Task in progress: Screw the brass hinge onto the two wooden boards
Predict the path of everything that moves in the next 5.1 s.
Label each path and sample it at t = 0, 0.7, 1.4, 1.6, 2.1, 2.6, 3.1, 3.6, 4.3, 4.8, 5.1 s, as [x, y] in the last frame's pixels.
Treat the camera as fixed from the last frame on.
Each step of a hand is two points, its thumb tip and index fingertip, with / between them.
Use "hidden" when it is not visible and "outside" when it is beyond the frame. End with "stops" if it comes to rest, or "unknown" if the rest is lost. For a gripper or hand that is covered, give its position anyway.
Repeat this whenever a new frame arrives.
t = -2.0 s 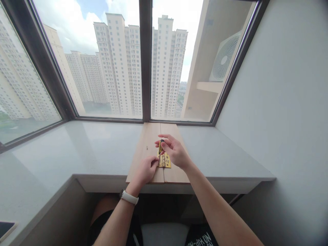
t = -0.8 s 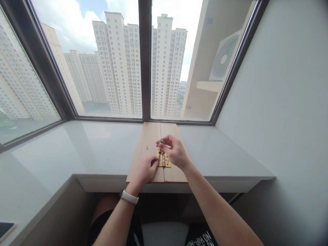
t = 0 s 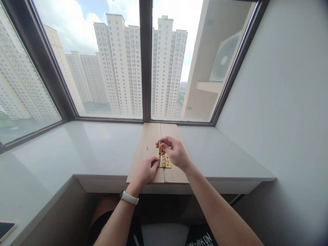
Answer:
yellow and black screwdriver: [160, 148] [160, 148] [174, 146] [189, 154] [201, 166] [200, 169] [205, 171] [199, 169] [191, 177] stops
small metal screw: [148, 148] [148, 148] [148, 148] [148, 148] [148, 148] [164, 152] [171, 152] hidden hidden hidden hidden
left hand: [159, 161]/[161, 163] [158, 161]/[161, 163] [157, 160]/[159, 158] [149, 153]/[151, 151] [148, 148]/[150, 150] [158, 154]/[159, 153] [163, 153]/[165, 153] [168, 159]/[169, 160] [164, 159]/[163, 160] [166, 160]/[166, 160] [169, 161]/[171, 162]
right hand: [160, 143]/[159, 143] [160, 144]/[156, 144] [176, 137]/[176, 136] [194, 145]/[192, 142] [206, 160]/[203, 156] [205, 163]/[202, 159] [211, 166]/[208, 161] [189, 166]/[190, 165] [181, 181]/[189, 174] stops

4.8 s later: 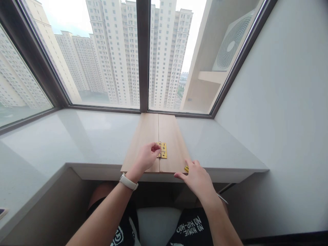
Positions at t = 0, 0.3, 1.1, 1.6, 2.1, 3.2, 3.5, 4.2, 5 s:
yellow and black screwdriver: [187, 168] [188, 169] [207, 146] [173, 135] [165, 135] [166, 134] [164, 137] [165, 137] [164, 140]
right hand: [177, 172]/[185, 164] [178, 171]/[185, 164] [199, 137]/[202, 153] [178, 118]/[175, 131] [164, 120]/[165, 132] [170, 122]/[163, 127] [165, 126]/[163, 129] [166, 130]/[163, 131] [163, 133]/[163, 135]

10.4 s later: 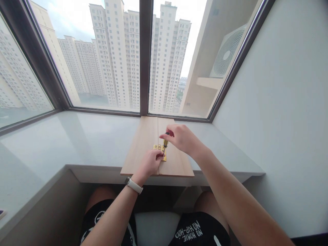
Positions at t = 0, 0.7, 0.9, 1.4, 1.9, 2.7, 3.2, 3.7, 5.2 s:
right hand: [161, 136]/[169, 138] [162, 134]/[170, 137] [164, 134]/[165, 135] [166, 134]/[164, 136] [168, 135]/[162, 136] [165, 135]/[163, 137] [165, 135]/[167, 138] [164, 135]/[165, 135] [163, 136]/[165, 138]

